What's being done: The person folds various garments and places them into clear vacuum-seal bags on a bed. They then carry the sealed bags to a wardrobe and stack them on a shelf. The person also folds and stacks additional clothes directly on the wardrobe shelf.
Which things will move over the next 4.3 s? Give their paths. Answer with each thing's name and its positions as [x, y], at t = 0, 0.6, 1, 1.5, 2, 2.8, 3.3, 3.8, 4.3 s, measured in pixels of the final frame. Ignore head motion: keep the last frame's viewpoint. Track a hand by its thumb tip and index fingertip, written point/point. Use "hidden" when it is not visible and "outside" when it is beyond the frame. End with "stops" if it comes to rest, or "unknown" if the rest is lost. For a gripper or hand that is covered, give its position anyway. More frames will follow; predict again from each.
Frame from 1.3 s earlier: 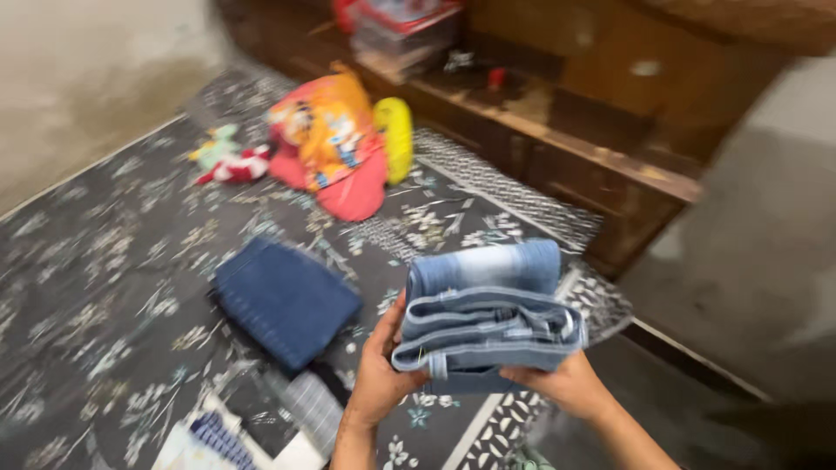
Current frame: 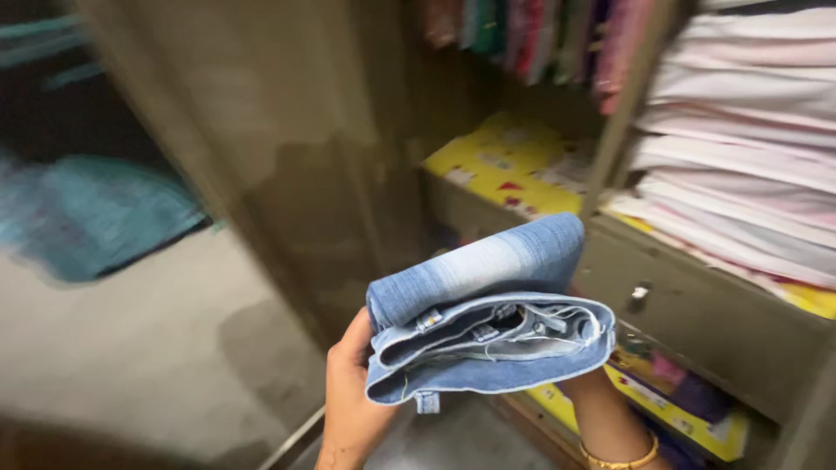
light blue folded jeans: [483, 316] outside outside outside outside outside outside outside outside
left hand: [430, 350]/[414, 303] [807, 160]/[809, 80] outside outside outside outside outside outside outside
right hand: [521, 327]/[522, 286] outside unknown

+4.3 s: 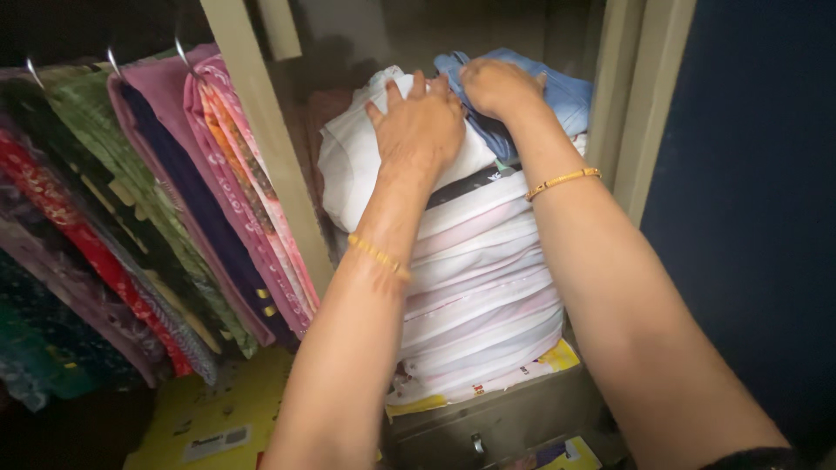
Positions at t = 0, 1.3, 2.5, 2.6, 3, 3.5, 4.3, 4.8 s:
left hand: [460, 104]/[449, 75] [401, 350]/[399, 305] outside outside unknown
right hand: [459, 69]/[459, 70] [390, 306]/[375, 293] outside unknown

